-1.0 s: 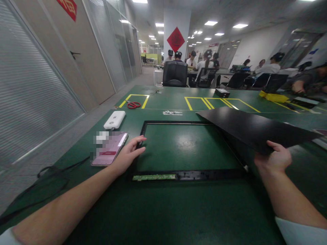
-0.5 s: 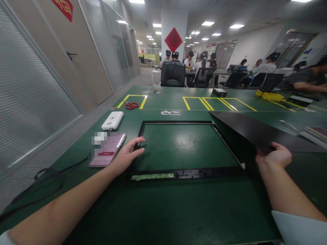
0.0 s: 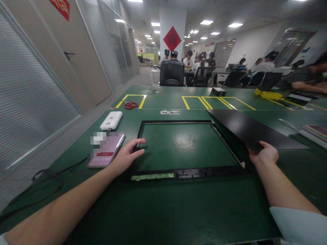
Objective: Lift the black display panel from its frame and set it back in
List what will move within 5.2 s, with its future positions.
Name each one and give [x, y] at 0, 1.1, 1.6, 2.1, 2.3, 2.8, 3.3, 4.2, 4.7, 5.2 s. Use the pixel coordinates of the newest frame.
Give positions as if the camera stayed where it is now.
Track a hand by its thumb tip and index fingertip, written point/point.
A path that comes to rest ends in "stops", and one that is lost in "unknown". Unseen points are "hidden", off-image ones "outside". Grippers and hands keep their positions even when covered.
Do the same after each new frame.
black display panel: [251, 127] [244, 126] [220, 128] [196, 138] [193, 139] [185, 141] stops
left hand: [145, 150]/[146, 142] [145, 150]/[146, 142] [140, 142]/[140, 136] [141, 146]/[146, 142] [143, 149]/[146, 141] [143, 149]/[146, 139] [143, 150]/[146, 139] stops
right hand: [258, 144]/[263, 141] [258, 140]/[264, 137] [258, 140]/[257, 135] [250, 142]/[252, 137] [242, 143]/[240, 135] [231, 147]/[229, 138] [227, 146]/[224, 140] [225, 149]/[222, 139] stops

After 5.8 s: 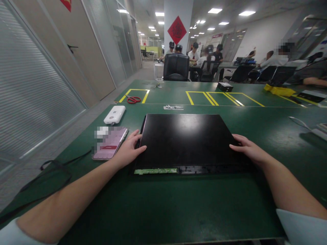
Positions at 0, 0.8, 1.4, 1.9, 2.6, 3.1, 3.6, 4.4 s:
left hand: [146, 147]/[147, 137] [147, 147]/[147, 138] [145, 146]/[146, 138] [146, 146]/[145, 138] [146, 147]/[147, 135] [144, 145]/[144, 134] [141, 144]/[145, 135] [140, 142]/[144, 132]
right hand: [228, 144]/[227, 136] [229, 144]/[227, 137] [228, 144]/[227, 137] [228, 144]/[227, 137] [229, 144]/[227, 137] [234, 141]/[233, 135] [229, 145]/[226, 136] [229, 145]/[226, 137]

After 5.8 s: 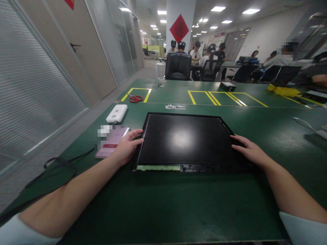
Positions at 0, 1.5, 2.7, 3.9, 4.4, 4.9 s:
black display panel: [186, 137] [187, 135] [188, 134] [190, 128] [196, 128] [207, 129]
left hand: [145, 141]/[143, 132] [144, 142]/[140, 130] [147, 141]/[150, 133] [145, 144]/[149, 126] [144, 138]/[149, 126] unknown
right hand: [233, 145]/[229, 137] [233, 144]/[230, 137] [233, 144]/[230, 136] [235, 138]/[234, 133] [248, 137]/[242, 130] [268, 138]/[261, 129]

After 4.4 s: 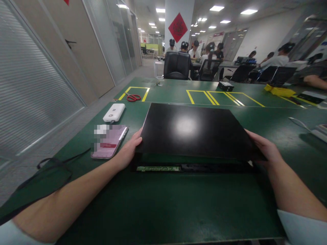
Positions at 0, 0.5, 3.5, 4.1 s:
black display panel: [195, 128] [206, 129] [211, 127] [195, 133]
right hand: [246, 136]/[240, 129] [266, 137]/[258, 129] [261, 140]/[258, 139] [243, 144]/[240, 140]

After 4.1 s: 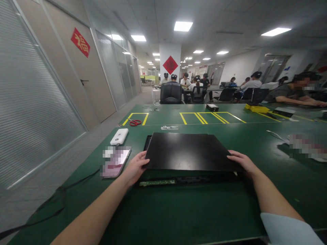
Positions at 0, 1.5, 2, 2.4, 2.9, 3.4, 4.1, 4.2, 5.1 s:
left hand: [151, 161]/[150, 152] [149, 166]/[149, 150] [151, 167]/[149, 152] [150, 168]/[148, 155] [150, 168]/[149, 156] [149, 164]/[148, 157] [149, 161]/[147, 156] [149, 161]/[147, 156] [135, 172]/[137, 160]
right hand: [227, 156]/[226, 153] [221, 158]/[221, 156] [221, 159]/[221, 156] [221, 159]/[221, 156] [221, 158]/[221, 156] [221, 158]/[221, 156] stops

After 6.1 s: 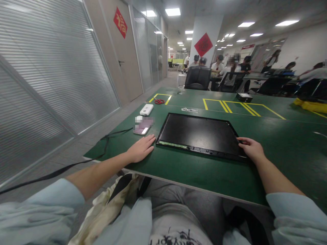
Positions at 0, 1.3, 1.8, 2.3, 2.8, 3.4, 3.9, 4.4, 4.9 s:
left hand: [153, 147]/[157, 139] [156, 139]/[158, 132] [166, 133]/[169, 127] [163, 130]/[167, 126] [164, 129]/[167, 126] [166, 124]/[164, 120] [167, 126]/[166, 122] [166, 127]/[166, 122] [164, 126]/[163, 120]
right hand: [239, 144]/[237, 139] [239, 144]/[236, 140] [238, 139]/[238, 138] [237, 138]/[237, 138] [237, 141]/[236, 136] stops

